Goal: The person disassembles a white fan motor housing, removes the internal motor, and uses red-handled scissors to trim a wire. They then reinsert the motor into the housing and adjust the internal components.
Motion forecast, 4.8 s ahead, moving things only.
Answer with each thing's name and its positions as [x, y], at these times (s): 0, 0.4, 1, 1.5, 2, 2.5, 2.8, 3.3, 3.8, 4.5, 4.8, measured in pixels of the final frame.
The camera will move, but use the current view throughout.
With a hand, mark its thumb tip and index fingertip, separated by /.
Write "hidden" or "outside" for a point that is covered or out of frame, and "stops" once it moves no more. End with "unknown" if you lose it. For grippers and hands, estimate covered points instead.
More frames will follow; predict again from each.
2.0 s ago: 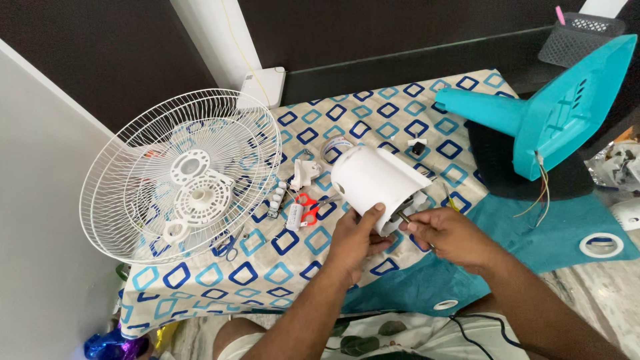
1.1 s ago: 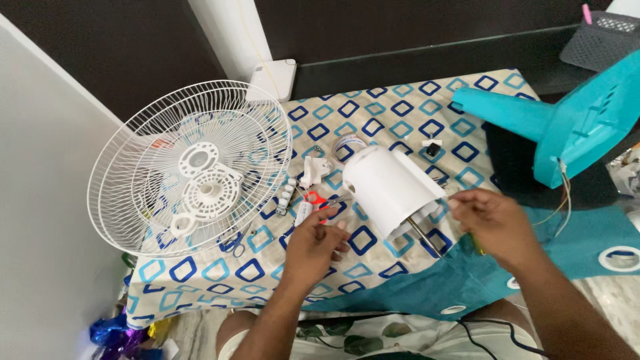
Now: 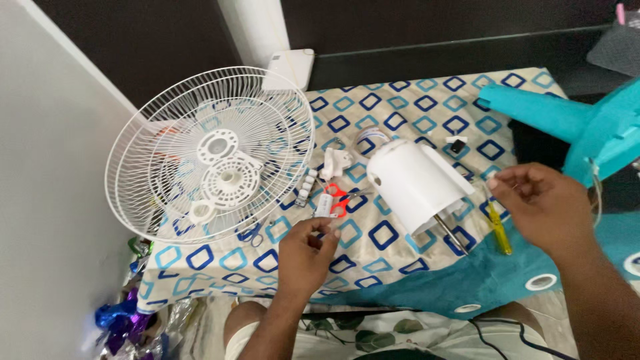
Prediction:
white fan motor housing with motor: [416, 186] [416, 186] [422, 184] [399, 191] [397, 192] [402, 192] [404, 191] [406, 192] [405, 191] [410, 190] [421, 189]
left hand: [338, 231]/[331, 221] [383, 182]/[355, 166] [406, 196]/[370, 172] [401, 207]/[363, 175] [403, 218]/[360, 173] [415, 214]/[367, 171] [421, 213]/[370, 168] [419, 215]/[369, 167] [414, 214]/[365, 170] [418, 215]/[369, 167] [417, 209]/[382, 164]
right hand: [492, 187]/[501, 183] [484, 199]/[483, 190] [479, 174]/[473, 166] [444, 186]/[443, 170] [431, 199]/[416, 189] [439, 177]/[429, 172] [459, 175]/[452, 161] [443, 201]/[431, 176] [442, 176]/[444, 172] [459, 185]/[463, 177] [463, 201]/[475, 202]

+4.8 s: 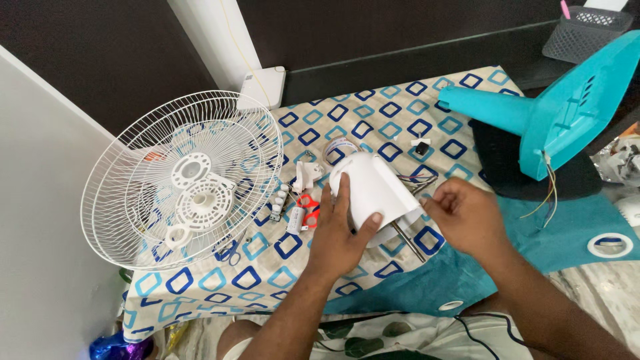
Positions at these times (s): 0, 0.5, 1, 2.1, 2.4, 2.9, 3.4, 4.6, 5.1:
white fan motor housing with motor: [375, 195] [385, 188] [371, 185] [358, 191] [358, 190] [361, 192] [365, 189] [390, 181] [407, 177]
left hand: [376, 214]/[341, 174] [349, 186]/[336, 176] [340, 179]/[373, 179] [328, 190]/[367, 183] [329, 193]/[366, 190] [337, 196]/[367, 189] [333, 189]/[367, 182] [368, 208]/[349, 180] [383, 208]/[371, 185]
right hand: [422, 202]/[435, 202] [403, 213]/[398, 228] [377, 228]/[380, 235] [376, 210]/[364, 182] [377, 205]/[370, 195] [385, 194]/[386, 187] [401, 176]/[400, 169] [405, 213]/[400, 209] [419, 210]/[413, 219]

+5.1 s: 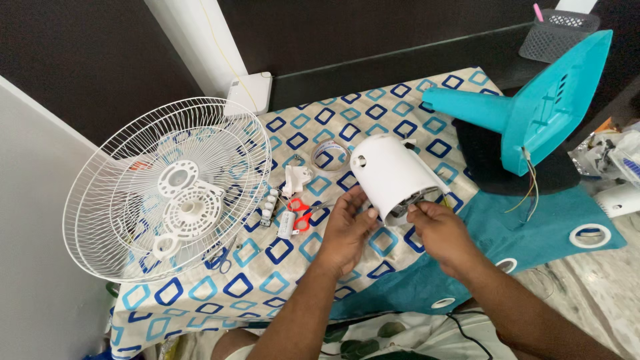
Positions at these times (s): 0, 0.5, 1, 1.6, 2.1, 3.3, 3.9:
white fan motor housing with motor: [395, 178] [360, 186] stops
left hand: [373, 209]/[360, 187] [327, 202]/[359, 192] [330, 201]/[358, 196] [327, 199]/[358, 189] [320, 202]/[358, 192] [326, 198]/[360, 190] [340, 194]/[365, 190]
right hand: [408, 210]/[403, 220] [372, 224]/[373, 233] [369, 232]/[376, 242] [400, 177]/[390, 156] [400, 151]/[399, 148] [421, 148]/[425, 144] [392, 209]/[390, 239]

